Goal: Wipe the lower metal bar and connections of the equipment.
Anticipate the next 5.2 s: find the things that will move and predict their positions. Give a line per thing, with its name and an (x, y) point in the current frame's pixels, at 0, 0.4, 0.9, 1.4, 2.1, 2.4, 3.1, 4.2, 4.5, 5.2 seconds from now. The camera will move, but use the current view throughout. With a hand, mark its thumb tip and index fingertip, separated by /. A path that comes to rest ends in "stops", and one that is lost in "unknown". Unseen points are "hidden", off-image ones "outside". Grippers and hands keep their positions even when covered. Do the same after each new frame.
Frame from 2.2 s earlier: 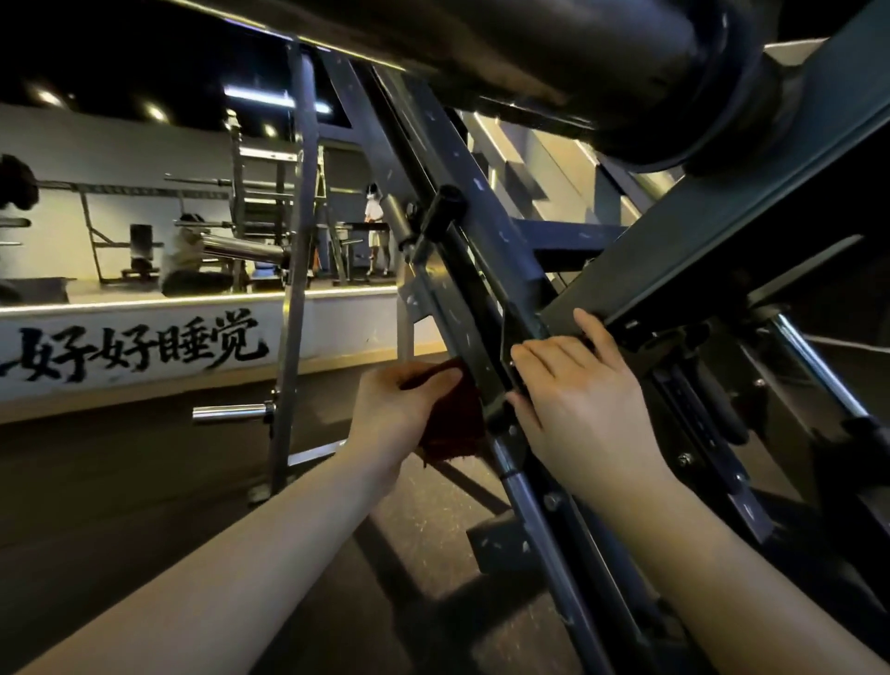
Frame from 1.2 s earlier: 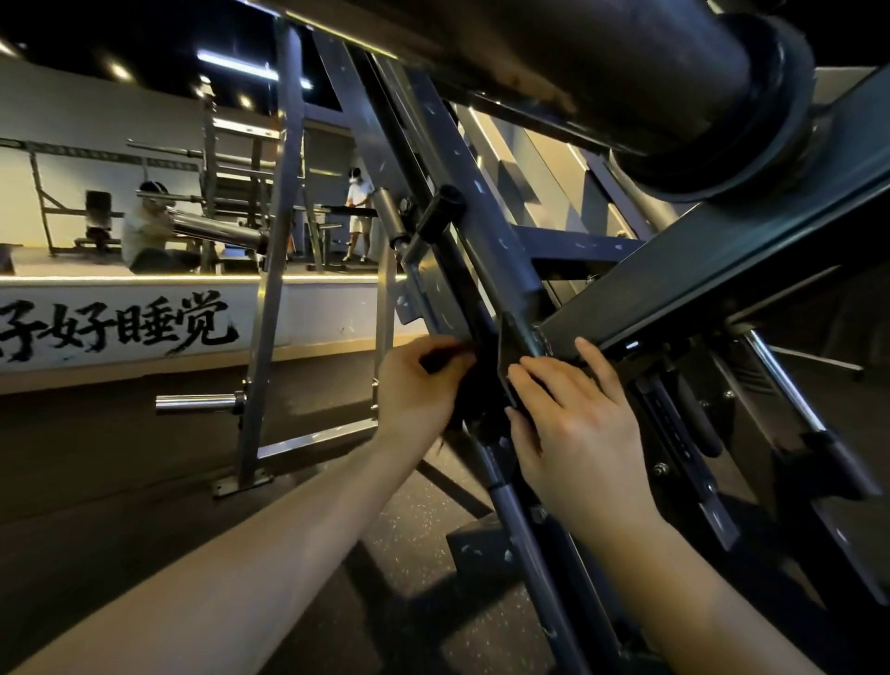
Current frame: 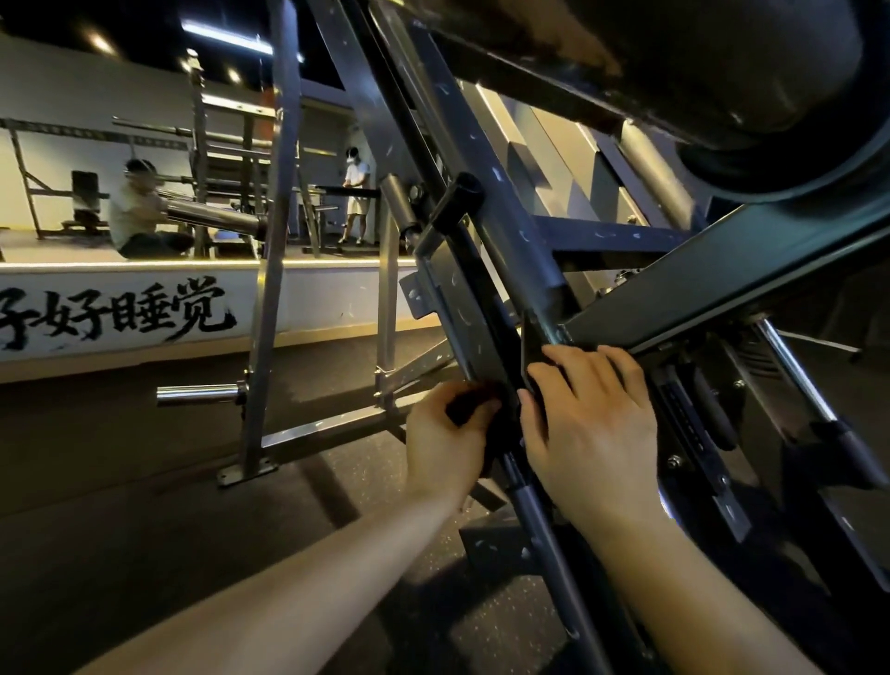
dark red cloth: (480, 413) (469, 383) (470, 391) (465, 370) (427, 276) (430, 259) (440, 343) (408, 292) (396, 380) (420, 300)
left hand: (492, 403)/(495, 385) (479, 372)/(480, 355) (479, 381)/(485, 364) (474, 358)/(478, 345) (443, 273)/(441, 257) (443, 258)/(441, 243) (447, 342)/(458, 331) (416, 279)/(414, 267) (410, 352)/(406, 340) (428, 324)/(437, 306)
right hand: (534, 381)/(539, 365) (519, 366)/(539, 324) (518, 371)/(532, 322) (520, 363)/(533, 327) stops

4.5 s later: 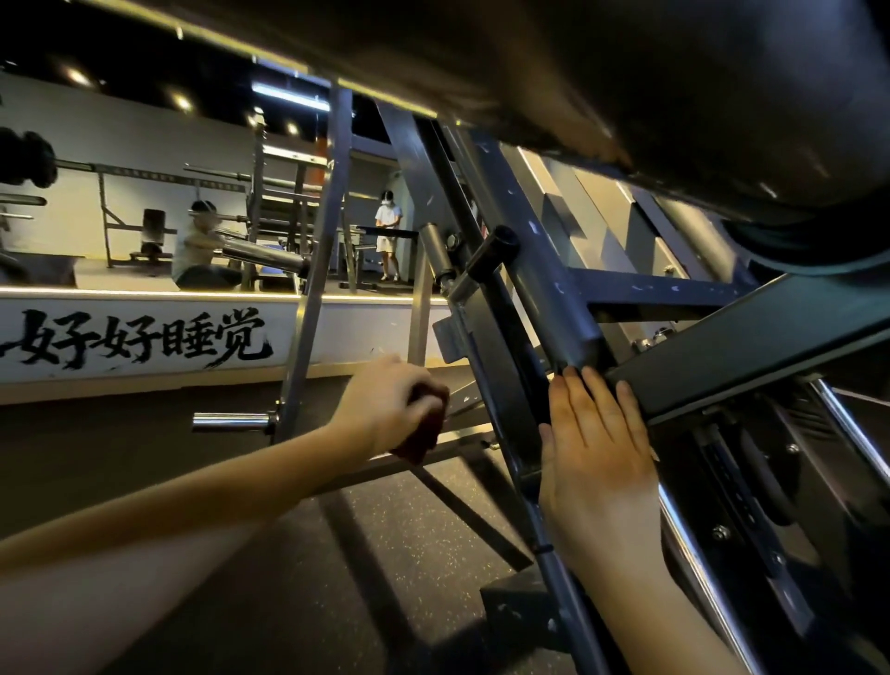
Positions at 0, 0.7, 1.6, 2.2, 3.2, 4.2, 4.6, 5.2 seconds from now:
dark red cloth: (423, 423) (452, 345) (442, 328) (449, 349) (502, 488) (540, 536) (539, 539) (536, 553)
left hand: (438, 395)/(436, 383) (458, 369)/(468, 352) (440, 331)/(446, 305) (453, 360)/(464, 343) (512, 467)/(511, 450) (543, 527)/(545, 496) (547, 516)/(547, 494) (539, 497)/(529, 500)
right hand: (554, 419)/(564, 383) (553, 420)/(564, 381) (555, 420)/(563, 382) (555, 420)/(562, 383) (636, 622)/(636, 544) (661, 662)/(679, 567) (656, 667)/(673, 568) (653, 664)/(670, 570)

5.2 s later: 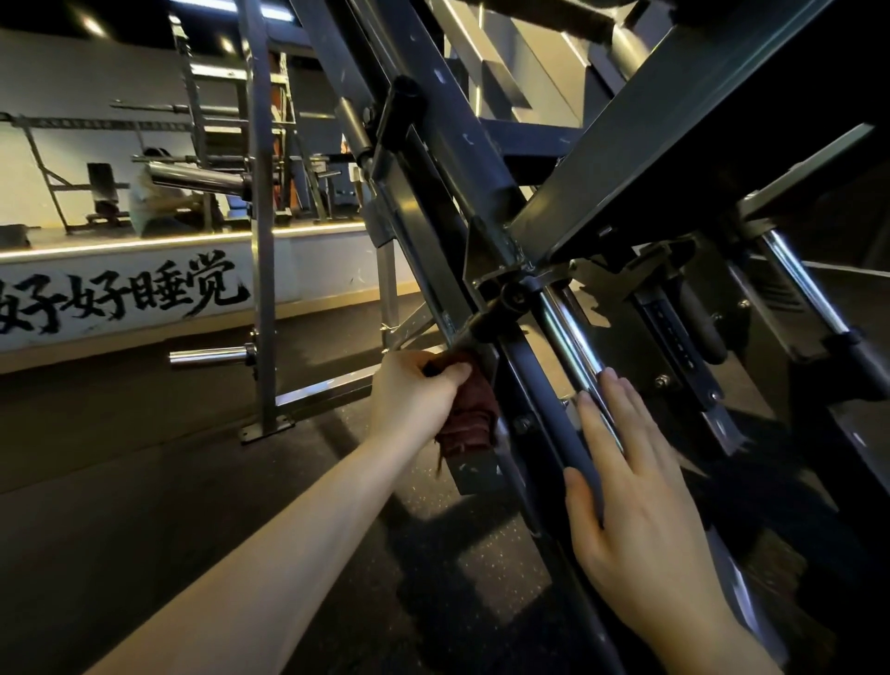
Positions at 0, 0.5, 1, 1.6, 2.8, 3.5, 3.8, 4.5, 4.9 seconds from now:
dark red cloth: (469, 405) (474, 397) (458, 427) (533, 562) (516, 530) (486, 445) (543, 586) (515, 498) (559, 548)
left hand: (468, 355)/(461, 361) (483, 350)/(470, 351) (461, 389)/(443, 378) (535, 529)/(533, 506) (516, 495)/(521, 478) (487, 419)/(477, 397) (545, 551)/(542, 547) (513, 468)/(505, 458) (566, 525)/(546, 520)
right hand: (568, 475)/(583, 396) (569, 473)/(583, 394) (625, 511)/(664, 418) (635, 563)/(691, 462) (639, 559)/(690, 472) (633, 559)/(696, 469) (631, 555)/(696, 470) (633, 556)/(697, 468) (640, 564)/(706, 475)

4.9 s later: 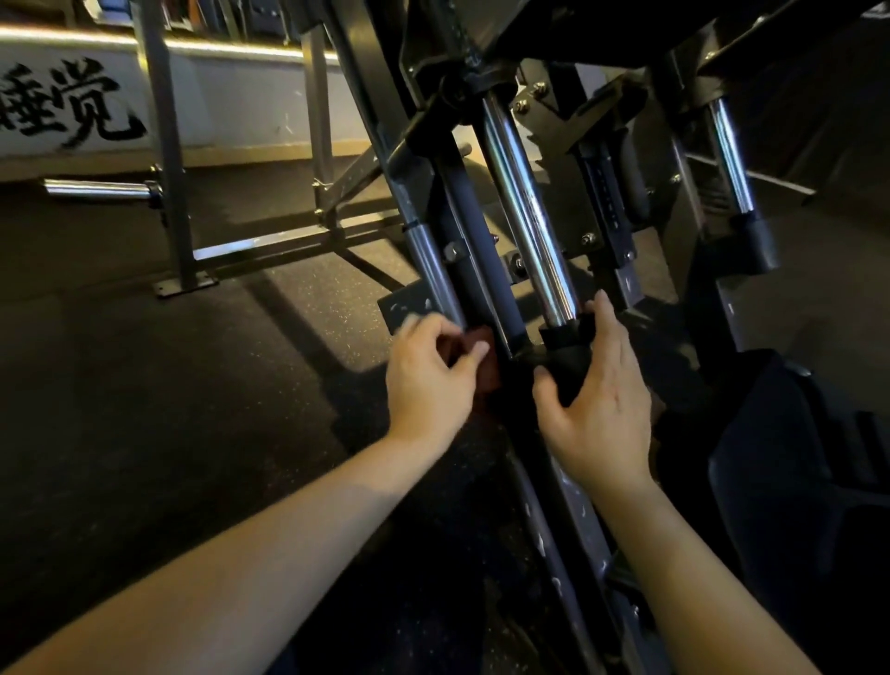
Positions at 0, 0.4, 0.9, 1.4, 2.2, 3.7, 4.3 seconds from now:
dark red cloth: (474, 359) (483, 363) (491, 422) (498, 439) (492, 441) (502, 496) (504, 497)
left hand: (483, 341)/(466, 336) (496, 360)/(484, 352) (501, 407)/(493, 395) (508, 421)/(497, 416) (493, 412)/(484, 412) (506, 488)/(492, 471) (521, 492)/(505, 472)
right hand: (539, 367)/(606, 293) (539, 370)/(602, 293) (566, 400)/(615, 328) (584, 404)/(617, 344) (591, 431)/(638, 380) (639, 569)/(655, 549) (648, 593)/(653, 584)

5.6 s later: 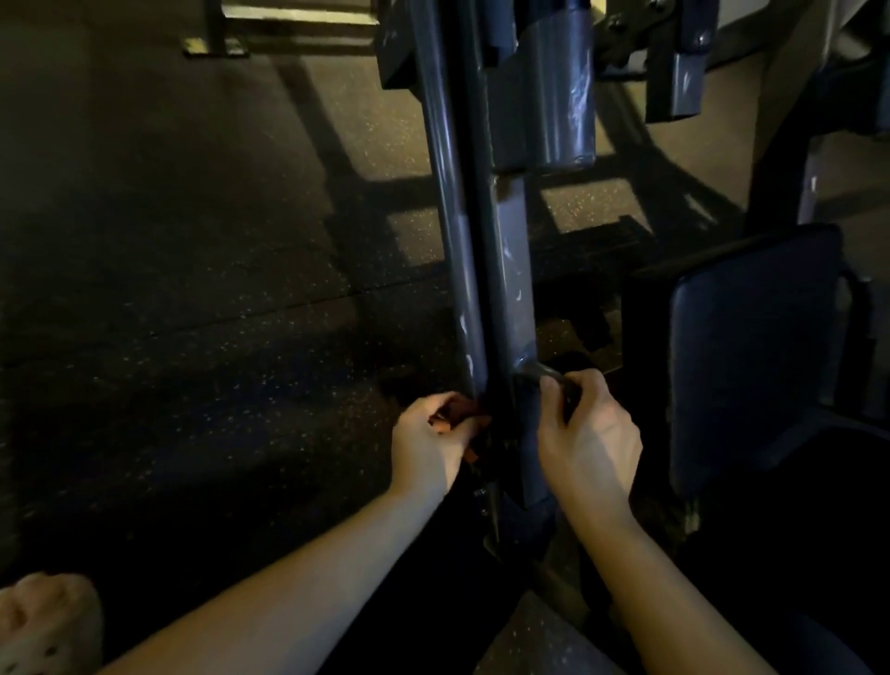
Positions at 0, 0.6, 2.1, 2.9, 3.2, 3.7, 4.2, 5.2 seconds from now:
dark red cloth: (462, 419) (461, 371) (460, 417) (455, 400) (447, 344) (443, 315) (442, 251) (472, 473)
left hand: (484, 425)/(472, 406) (487, 356)/(467, 343) (478, 428)/(470, 416) (470, 412)/(459, 396) (463, 342)/(449, 330) (453, 313)/(442, 307) (457, 246)/(435, 238) (487, 477)/(479, 468)

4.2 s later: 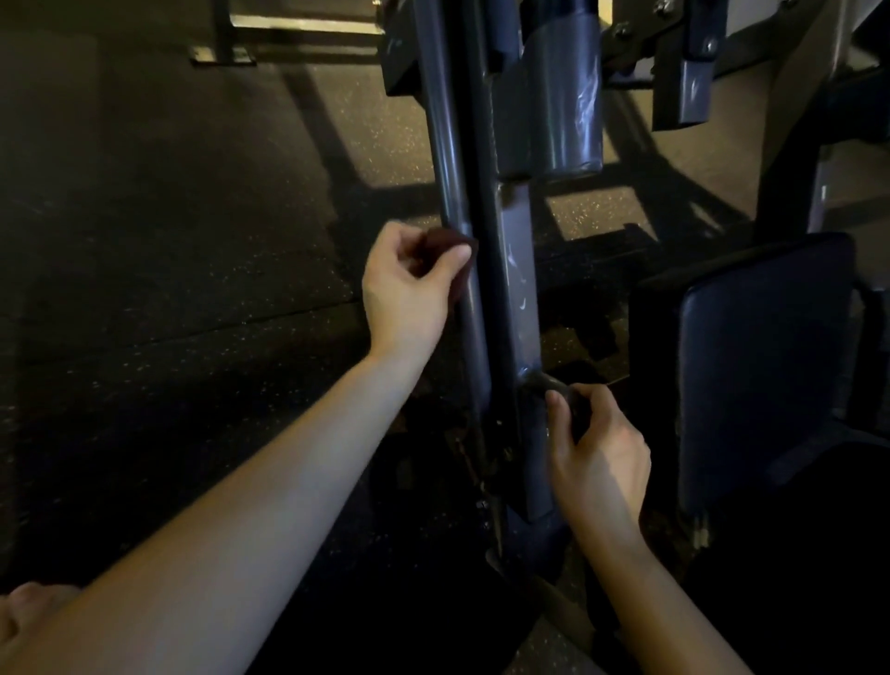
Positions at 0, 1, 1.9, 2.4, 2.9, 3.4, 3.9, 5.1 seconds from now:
dark red cloth: (445, 259) (474, 486) (614, 312) (533, 289) (530, 226) (531, 269) (530, 327) (616, 444)
left hand: (460, 254)/(438, 245) (489, 490)/(481, 481) (482, 272)/(493, 237) (448, 300)/(457, 178) (443, 282)/(454, 172) (450, 277)/(455, 164) (452, 281)/(459, 167) (519, 364)/(547, 310)
right hand: (556, 389)/(564, 388) (571, 391)/(561, 387) (607, 311)/(615, 301) (525, 281)/(529, 265) (504, 236)/(511, 226) (500, 287)/(515, 271) (495, 339)/(517, 315) (653, 444)/(653, 444)

